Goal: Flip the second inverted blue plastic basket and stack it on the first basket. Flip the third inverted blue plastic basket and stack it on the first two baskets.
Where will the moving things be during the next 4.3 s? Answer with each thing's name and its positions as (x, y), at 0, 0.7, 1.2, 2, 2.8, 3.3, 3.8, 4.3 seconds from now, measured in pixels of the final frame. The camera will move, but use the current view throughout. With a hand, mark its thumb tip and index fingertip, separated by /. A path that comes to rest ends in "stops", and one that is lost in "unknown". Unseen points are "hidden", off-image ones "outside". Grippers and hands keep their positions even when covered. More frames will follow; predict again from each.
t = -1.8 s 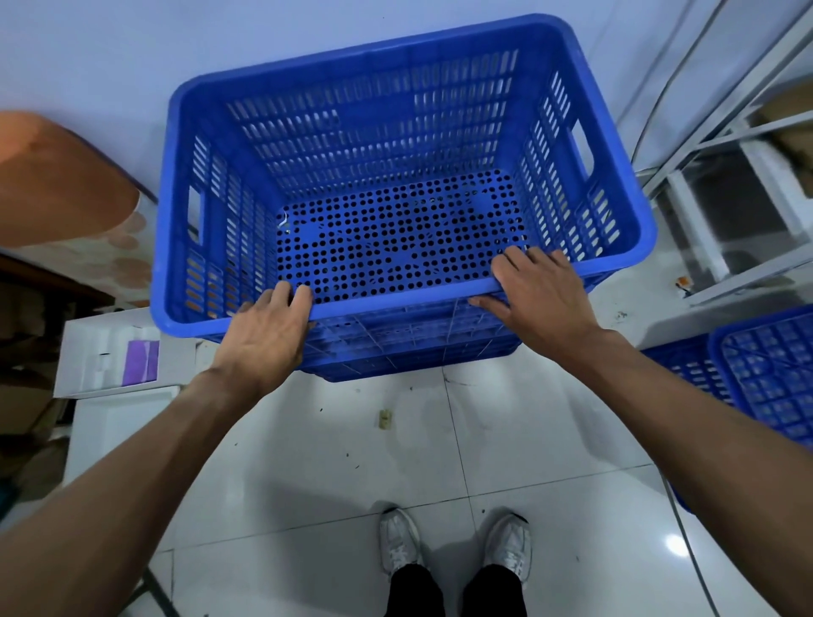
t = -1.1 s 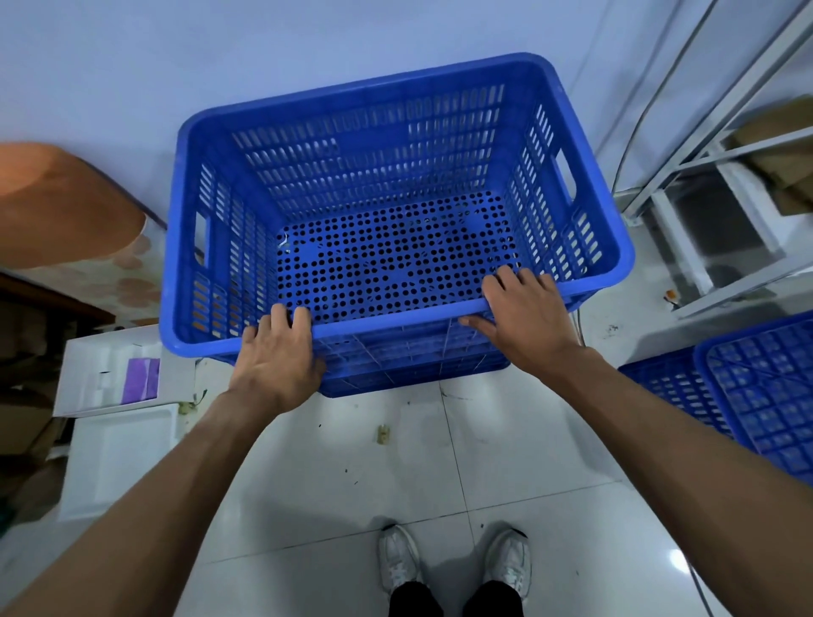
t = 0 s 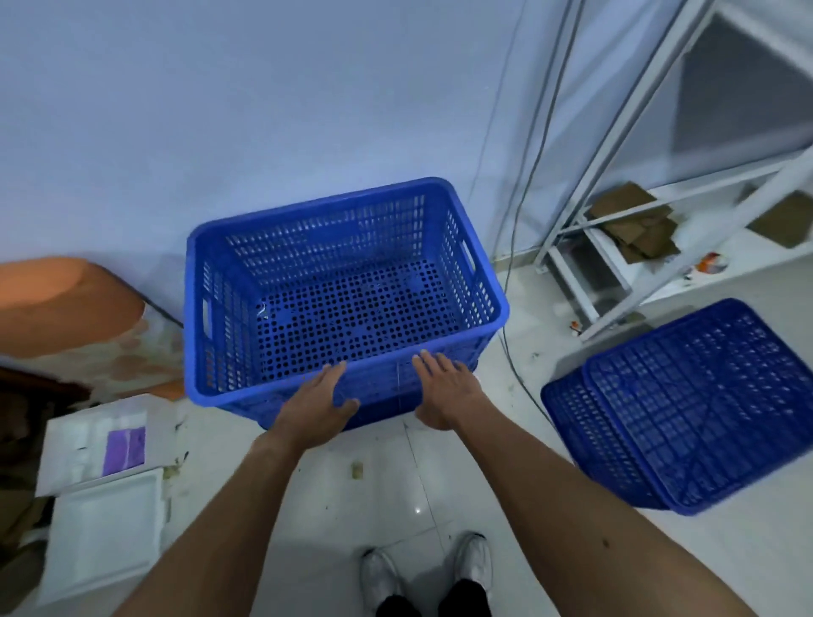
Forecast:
blue perforated plastic basket: (686, 405) (686, 405) (686, 405) (686, 405) (694, 385) (687, 389) (737, 435) (812, 527)
left hand: (358, 397)/(342, 358) (603, 423)/(576, 399) outside/(803, 500) outside/(785, 407) (660, 375)/(648, 360) (648, 368)/(623, 332) (713, 415)/(661, 371) (782, 502)/(727, 447)
right hand: (414, 402)/(417, 351) (636, 462)/(650, 432) outside outside (738, 459)/(741, 469) (744, 454)/(753, 460) outside outside

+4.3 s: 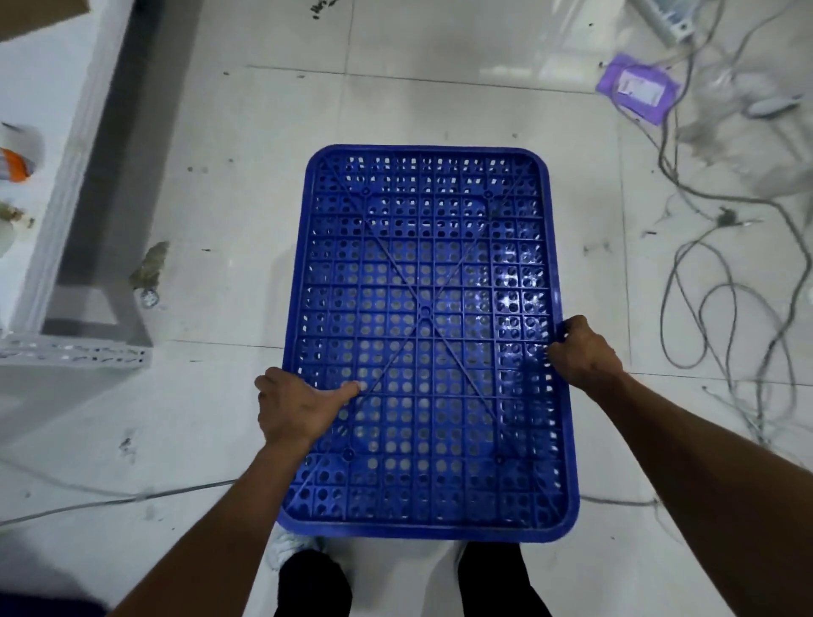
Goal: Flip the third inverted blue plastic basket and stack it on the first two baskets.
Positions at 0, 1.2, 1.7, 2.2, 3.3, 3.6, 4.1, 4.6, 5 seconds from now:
blue perforated plastic basket: (427, 333) (425, 296) (358, 302) (291, 297) (429, 308) (431, 310) (396, 312) (306, 322) (286, 329)
left hand: (365, 382)/(283, 377) (375, 352)/(342, 308) (423, 368)/(373, 316) (173, 330)/(161, 313) (314, 353)/(302, 348) (318, 370)/(314, 362) (328, 375)/(276, 343) (294, 319)/(299, 346) (247, 313)/(223, 341)
right hand: (553, 348)/(564, 335) (538, 296)/(566, 288) (372, 287)/(406, 268) (320, 304)/(336, 283) (515, 293)/(535, 303) (519, 315)/(535, 317) (480, 310)/(503, 314) (305, 335)/(330, 346) (208, 387)/(242, 355)

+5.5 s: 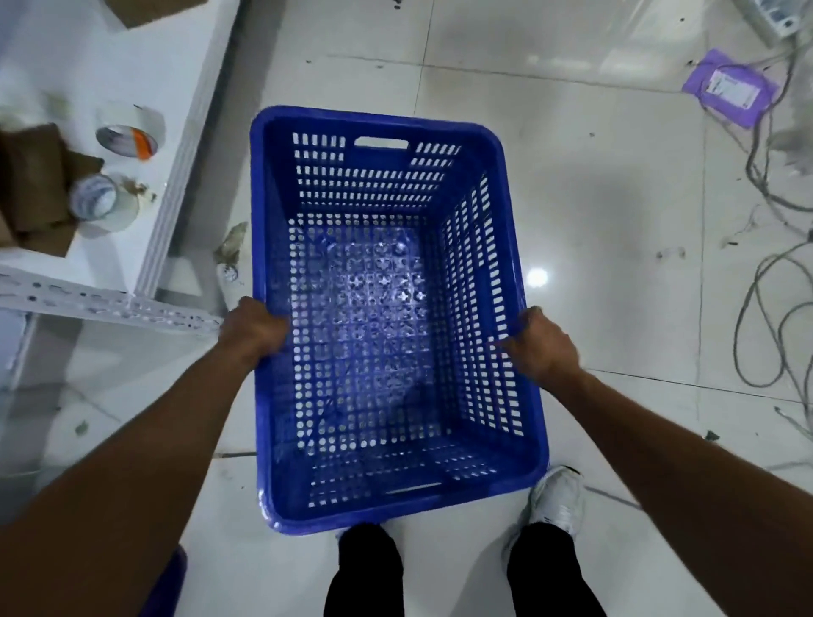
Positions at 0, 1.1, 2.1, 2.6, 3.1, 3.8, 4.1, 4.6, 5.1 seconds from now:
blue perforated plastic basket: (391, 321) (420, 345) hidden hidden hidden hidden hidden hidden hidden
left hand: (285, 323)/(262, 318) (297, 341)/(270, 330) unknown
right hand: (500, 339)/(518, 329) (553, 293)/(560, 316) unknown

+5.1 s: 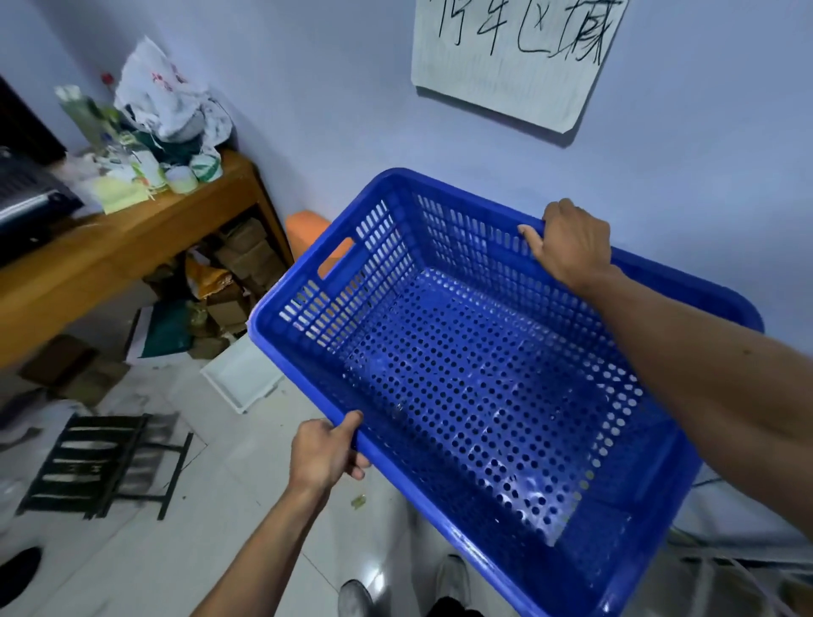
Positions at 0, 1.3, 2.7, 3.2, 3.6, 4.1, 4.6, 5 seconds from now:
blue perforated plastic basket: (493, 394) (467, 386) (477, 384) (417, 377) (414, 377) (425, 370) (432, 349) (433, 353)
left hand: (355, 414)/(361, 440) (362, 404)/(363, 441) (385, 400)/(389, 426) (381, 399)/(361, 444) (378, 399)/(333, 424) (347, 403)/(344, 370) (319, 358)/(331, 340) (329, 376)/(345, 342)
right hand: (527, 225)/(557, 228) (532, 252)/(545, 245) (538, 288)/(556, 262) (497, 367)/(524, 342) (444, 478)/(471, 496) (463, 487)/(488, 493) (480, 464)/(504, 478) (472, 473)/(508, 483)

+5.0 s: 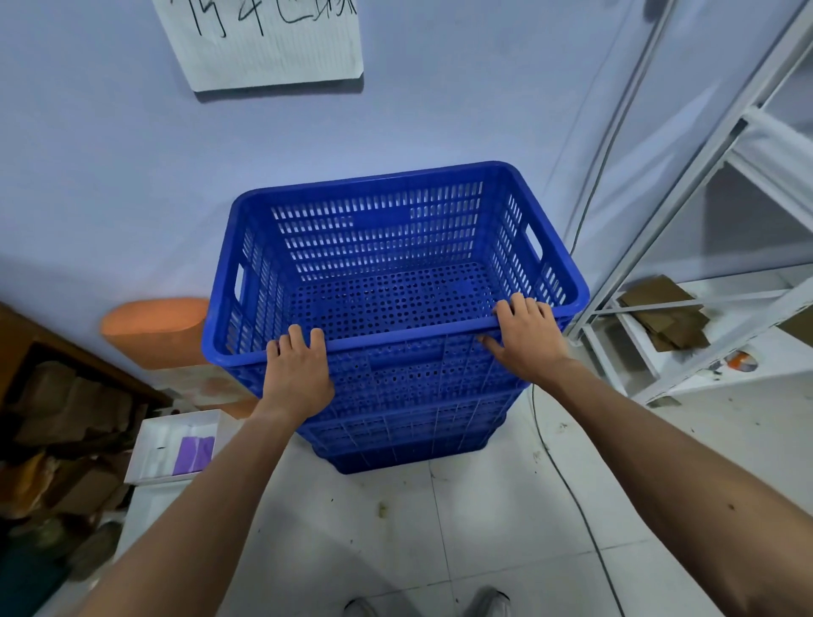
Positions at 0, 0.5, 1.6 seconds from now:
left hand: (323, 376)/(311, 340) (336, 379)/(314, 340) (358, 369)/(318, 346)

